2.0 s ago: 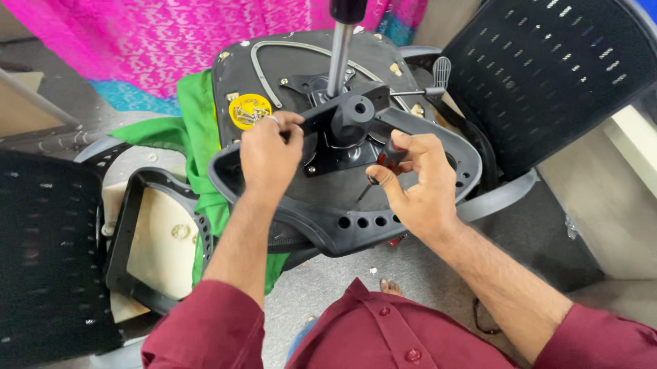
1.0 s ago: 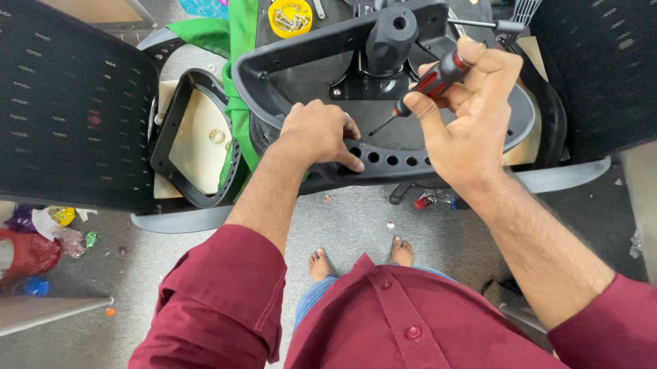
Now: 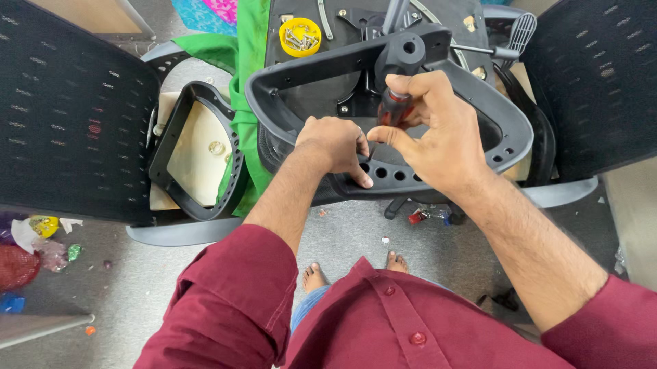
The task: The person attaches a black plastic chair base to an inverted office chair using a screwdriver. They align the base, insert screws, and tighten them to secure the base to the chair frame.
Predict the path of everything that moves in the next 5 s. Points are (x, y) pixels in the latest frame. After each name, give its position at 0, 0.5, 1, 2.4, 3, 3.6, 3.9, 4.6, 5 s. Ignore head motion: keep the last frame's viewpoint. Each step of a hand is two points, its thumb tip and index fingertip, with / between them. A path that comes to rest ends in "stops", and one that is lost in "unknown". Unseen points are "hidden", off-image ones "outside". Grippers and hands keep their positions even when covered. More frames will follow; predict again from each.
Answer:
right hand: (374, 132)/(399, 85) (384, 125)/(391, 92) (378, 120)/(383, 92) (398, 115)/(401, 84) (381, 123)/(392, 86) (379, 115)/(379, 83) (374, 127)/(385, 88) (397, 117)/(393, 81) (387, 117)/(383, 77)

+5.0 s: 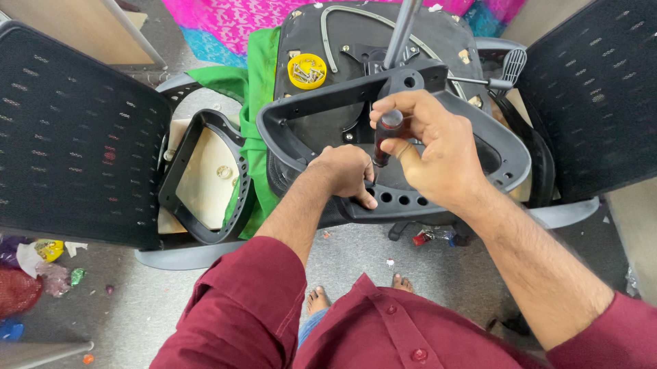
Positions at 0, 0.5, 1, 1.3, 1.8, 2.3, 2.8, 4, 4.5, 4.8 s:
red and black screwdriver: (387, 135) (390, 134) (395, 132) (403, 131) (397, 133) (405, 128) (416, 121) (428, 136) stops
left hand: (372, 211)/(366, 182) (371, 211)/(366, 181) (372, 208)/(365, 179) (371, 209)/(367, 179) (371, 209)/(366, 180) (370, 208)/(366, 179) (370, 194)/(369, 172) (313, 59)/(317, 50) (308, 57)/(311, 48) (315, 108)/(319, 101)
right hand: (387, 143)/(382, 107) (390, 143)/(389, 112) (399, 134)/(393, 101) (410, 141)/(409, 101) (397, 141)/(399, 103) (403, 136)/(408, 94) (417, 128)/(430, 84) (426, 141)/(445, 110) (426, 147)/(450, 117) (415, 147)/(451, 110)

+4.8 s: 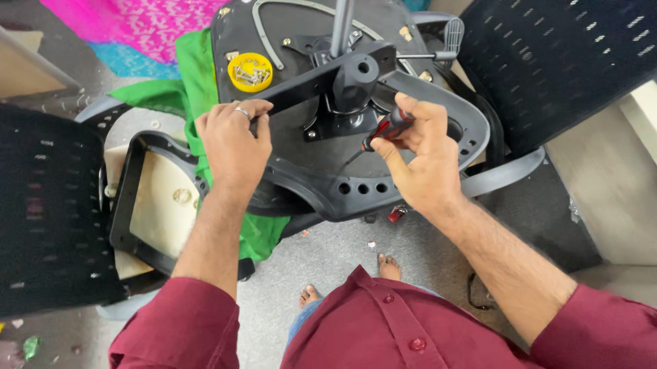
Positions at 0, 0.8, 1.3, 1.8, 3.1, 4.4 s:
red and black screwdriver: (387, 128) (317, 127) (251, 125) (236, 129) (238, 142) (218, 129)
black plastic loop-shaped chair base: (354, 131) (340, 138) (334, 140) (334, 141) (358, 136) (355, 135)
left hand: (264, 117)/(267, 109) (253, 161)/(267, 160) (260, 158)/(270, 160) (272, 155)/(260, 155) (271, 162)/(271, 140) (285, 156)/(278, 150)
right hand: (377, 141)/(405, 98) (310, 142)/(326, 100) (251, 143)/(247, 93) (237, 151)/(230, 100) (243, 156)/(231, 130) (220, 140)/(213, 123)

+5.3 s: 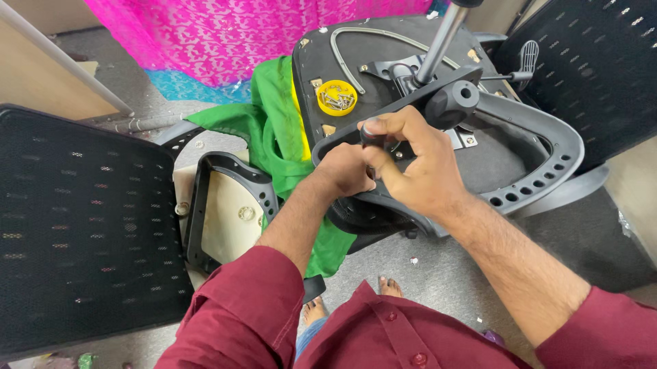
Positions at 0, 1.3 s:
red and black screwdriver: (371, 140) (393, 141)
right hand: (371, 151)/(378, 127) (397, 149)/(405, 121)

